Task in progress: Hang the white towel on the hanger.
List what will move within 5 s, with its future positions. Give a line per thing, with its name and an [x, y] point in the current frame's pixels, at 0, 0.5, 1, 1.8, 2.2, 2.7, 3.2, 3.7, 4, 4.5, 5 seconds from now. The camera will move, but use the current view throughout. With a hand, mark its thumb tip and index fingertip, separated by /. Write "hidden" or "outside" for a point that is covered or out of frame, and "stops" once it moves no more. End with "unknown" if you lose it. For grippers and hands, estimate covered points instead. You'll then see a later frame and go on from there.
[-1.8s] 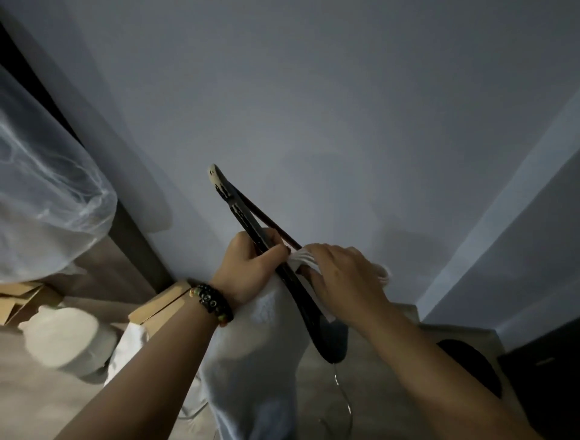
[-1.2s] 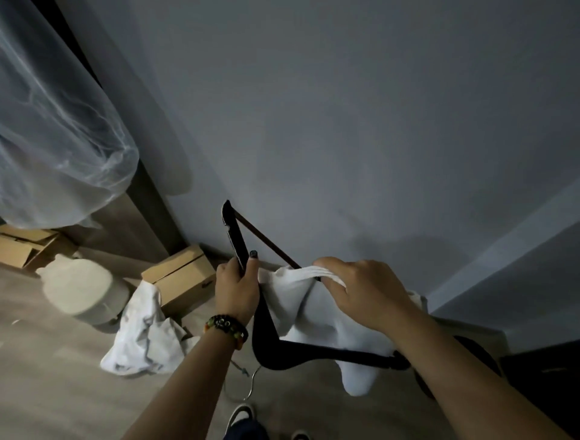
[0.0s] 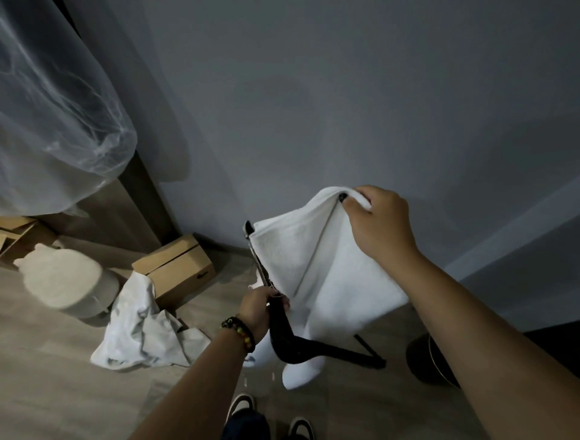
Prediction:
white towel: [326, 272] [366, 272] [328, 307] [301, 292] [330, 304] [331, 281] [338, 305] [321, 301] [308, 295] [313, 307] [304, 300]
dark wooden hanger: [295, 343] [283, 325] [282, 220] [309, 184] [296, 196] [308, 198] [311, 208] [306, 220] [298, 221] [291, 226] [299, 225]
left hand: [274, 299]/[283, 293] [269, 262]/[273, 272] [310, 188]/[300, 195] [355, 156]/[336, 160] [347, 172]/[337, 180] [360, 184]/[353, 193] [362, 193]/[355, 203] [357, 206]/[345, 212] [347, 213]/[334, 218] [339, 214]/[331, 222] [347, 212]/[337, 218]
right hand: [347, 196]/[344, 211] [431, 193]/[436, 216] [418, 324]/[419, 326] [323, 245]/[353, 214] [375, 218]/[391, 222] [380, 206]/[364, 234] [371, 227]/[396, 253] [390, 234]/[395, 240] [366, 240]/[365, 262] [367, 231]/[390, 255] [367, 243]/[381, 242]

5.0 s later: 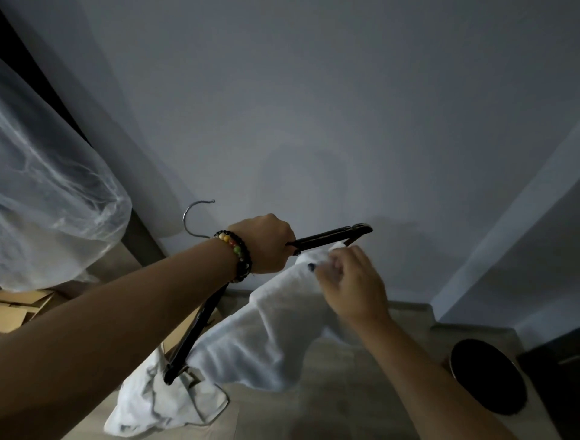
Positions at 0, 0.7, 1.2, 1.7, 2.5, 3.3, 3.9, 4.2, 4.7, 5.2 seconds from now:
white towel: [267, 327] [269, 343] [272, 327] [268, 300] [276, 244] [268, 215] [284, 257] [305, 240] [324, 213] [336, 259]
dark wooden hanger: [254, 258] [240, 268] [237, 264] [218, 185] [244, 34] [263, 1] [281, 57] [297, 37] outside outside
left hand: [293, 240]/[290, 246] [282, 250]/[283, 255] [291, 248]/[286, 251] [224, 196]/[239, 185] [182, 103]/[200, 116] [198, 160]/[182, 156] [288, 175]/[268, 177] [288, 205]/[276, 211] [311, 173]/[297, 109] [304, 186]/[285, 146]
right hand: [320, 264]/[333, 262] [314, 251]/[327, 273] [328, 255]/[340, 220] [292, 216]/[325, 221] [309, 77]/[324, 114] [307, 49]/[315, 71] [300, 67]/[296, 77] [313, 55]/[311, 66] [312, 40]/[324, 66] [333, 41]/[359, 74]

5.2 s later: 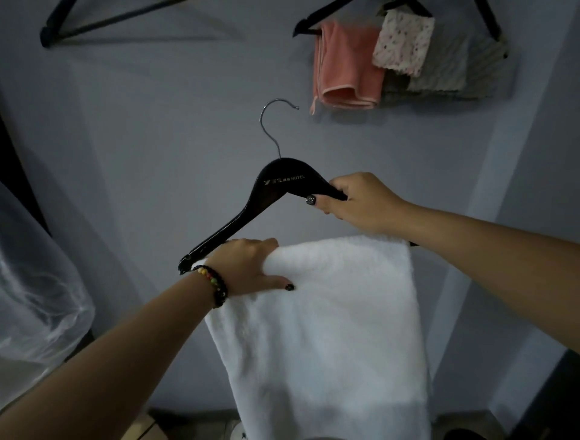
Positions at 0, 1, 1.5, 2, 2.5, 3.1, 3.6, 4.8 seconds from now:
white towel: [326, 340] [263, 220] [283, 130] [302, 84] [294, 89] [291, 113] [276, 94] [291, 105]
dark wooden hanger: [288, 186] [259, 69] outside outside outside outside stops
left hand: [293, 283]/[275, 252] [194, 116]/[187, 105] [226, 40]/[216, 48] outside outside/[236, 6] [234, 35]/[226, 9] [203, 109]/[194, 88] [247, 129]/[236, 136]
right hand: [311, 197]/[326, 211] [276, 78]/[306, 97] [289, 6]/[311, 10] outside outside [307, 27]/outside [310, 108]/[329, 77] [331, 132]/[345, 126]

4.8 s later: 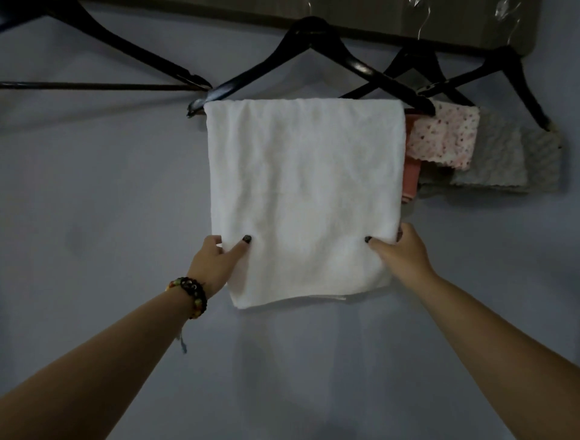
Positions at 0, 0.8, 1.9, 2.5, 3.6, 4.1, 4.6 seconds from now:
white towel: [306, 200] [275, 201] [313, 201] [306, 197] stops
left hand: [246, 236]/[228, 242] [191, 212]/[200, 217] [262, 230]/[258, 229] [235, 209]/[204, 181] [272, 254]/[255, 220] outside/[232, 355] unknown
right hand: [367, 238]/[384, 229] [341, 244]/[326, 249] [384, 236]/[390, 236] [386, 195]/[412, 160] [299, 257]/[307, 223] [305, 414]/[297, 319] unknown

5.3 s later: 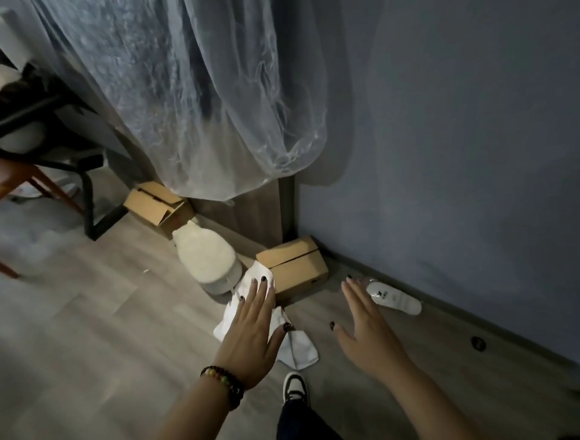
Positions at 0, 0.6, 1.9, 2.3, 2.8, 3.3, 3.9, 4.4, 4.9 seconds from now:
white towel: [263, 322] [263, 322] [257, 284] [262, 245] [246, 229] [152, 216] outside outside outside
left hand: [287, 322]/[271, 281] [247, 286]/[237, 271] [244, 286]/[243, 290] [242, 236]/[243, 240] [223, 169]/[225, 178] [173, 180]/[176, 200] [286, 216]/[288, 254] [310, 241]/[316, 259] [388, 289]/[397, 319]
right hand: [333, 319]/[344, 274] [280, 282]/[290, 265] [275, 296]/[280, 289] [297, 249]/[308, 248] [305, 203]/[300, 203] [238, 25]/[222, 32] [352, 283]/[349, 298] [445, 400]/outside [441, 265]/[462, 373]

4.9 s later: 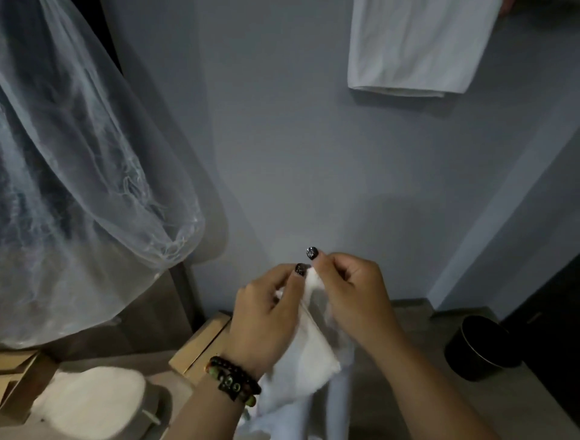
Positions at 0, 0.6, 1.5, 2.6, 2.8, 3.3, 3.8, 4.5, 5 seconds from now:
white towel: [308, 367] [278, 328] [310, 375] [327, 378] [311, 370] [315, 367] [336, 386] [321, 362] [328, 385]
left hand: [298, 272]/[309, 286] [214, 224]/[209, 264] [302, 266]/[302, 302] [314, 262]/[298, 303] [283, 261]/[267, 301] [296, 263]/[312, 267] [329, 285]/[345, 294] [266, 252]/[274, 269] [317, 268]/[315, 305]
right hand: [313, 251]/[340, 289] [332, 281]/[353, 307] [309, 243]/[337, 281] [327, 251]/[348, 295] [336, 277]/[359, 315] [328, 247]/[356, 290] [328, 257]/[354, 301] [376, 256]/[407, 294] [326, 267]/[356, 300]

